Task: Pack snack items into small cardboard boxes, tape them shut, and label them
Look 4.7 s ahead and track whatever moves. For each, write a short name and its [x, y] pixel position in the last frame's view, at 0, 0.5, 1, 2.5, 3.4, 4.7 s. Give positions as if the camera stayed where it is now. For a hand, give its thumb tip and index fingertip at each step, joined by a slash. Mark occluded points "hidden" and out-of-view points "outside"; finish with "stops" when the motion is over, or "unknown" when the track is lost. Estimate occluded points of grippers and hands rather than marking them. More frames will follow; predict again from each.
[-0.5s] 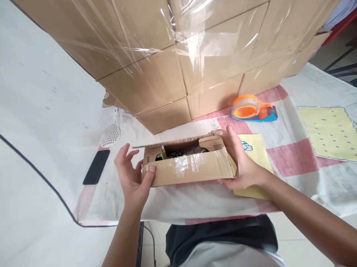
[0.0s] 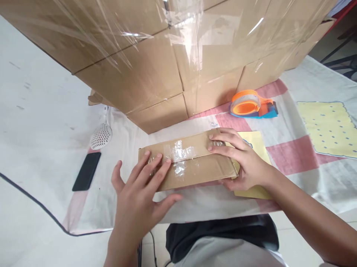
small cardboard box: [187, 159] [184, 162] [184, 164] [176, 168] stops
orange and blue tape dispenser: [252, 105] [252, 105] [252, 105] [281, 174] [267, 162] [261, 147]
left hand: [178, 186]/[170, 161] [184, 180]/[177, 160] [180, 184]/[174, 166] [314, 209]/[260, 146] [315, 196]/[268, 170] [271, 162]/[267, 168]
right hand: [217, 176]/[209, 153] [220, 183]/[210, 151] [273, 121]/[271, 118] [344, 188]/[329, 158] [314, 185]/[297, 176] [319, 150]/[280, 143]

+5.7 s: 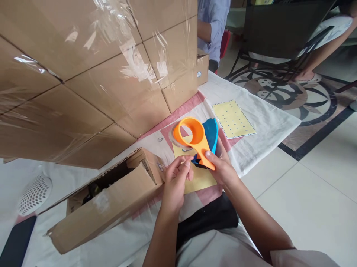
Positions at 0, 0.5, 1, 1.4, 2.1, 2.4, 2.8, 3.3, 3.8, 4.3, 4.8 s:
small cardboard box: [106, 200] [106, 200] [106, 200] [106, 200] [106, 200] [106, 200] [106, 200] [106, 200] [106, 200] [106, 200] [111, 192]
orange and blue tape dispenser: [196, 141] [195, 149] [202, 137] [198, 130] [190, 152] [191, 146] [195, 123] [182, 119] [169, 123] [161, 119] [161, 119]
strip of clear tape: hidden hidden hidden [194, 163] [189, 172] [191, 170] [193, 192] [200, 208] [176, 224] [136, 229] [56, 208]
left hand: [188, 158]/[191, 159] [186, 161]/[189, 165] [192, 168]/[193, 165] [200, 169]/[201, 177] [194, 180]/[196, 192] [194, 176]/[191, 193] [196, 178]/[196, 189] [202, 195]/[201, 209] [177, 208]/[186, 213] [136, 222]/[147, 207] [125, 205]/[88, 184]
right hand: [204, 151]/[205, 133] [208, 162]/[196, 166] [211, 155]/[199, 156] [210, 141]/[194, 148] [206, 160]/[180, 168] [208, 156]/[182, 168] [202, 121]/[186, 134] [188, 126]/[177, 125] [172, 133]/[169, 144] [150, 222]/[147, 231] [91, 182]/[115, 179]

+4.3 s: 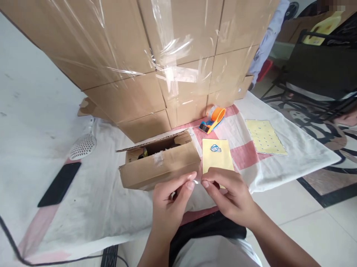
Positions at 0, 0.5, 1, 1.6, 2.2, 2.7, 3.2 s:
strip of clear tape: [198, 182] [165, 143] [151, 153] [155, 150] [160, 150] stops
left hand: [192, 180]/[197, 175] [174, 169]/[156, 144] [170, 171]/[160, 155] [168, 171]/[160, 157] [180, 174]/[178, 163] [182, 180]/[179, 169] [245, 181]/[232, 176]
right hand: [203, 184]/[200, 189] [173, 139]/[182, 145] [167, 150]/[170, 154] [166, 145]/[167, 134] [204, 132]/[202, 133] [215, 147]/[214, 152] [216, 149]/[218, 155]

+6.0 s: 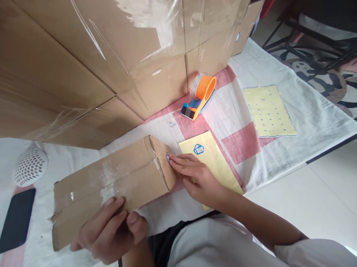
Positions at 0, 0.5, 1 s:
right hand: [184, 175]/[164, 161] [180, 189]/[162, 163] [174, 213]/[172, 159]

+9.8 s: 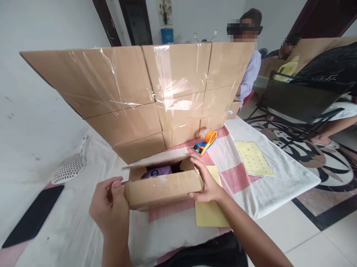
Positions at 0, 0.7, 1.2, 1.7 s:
small cardboard box: [163, 184] [166, 179] [168, 177] [167, 181]
left hand: [118, 181]/[120, 177] [164, 197]/[154, 173] [160, 198]/[158, 181] [156, 199]/[155, 186]
right hand: [188, 196]/[187, 163] [216, 148]/[212, 146] [208, 141]/[209, 146] [214, 142]/[217, 148]

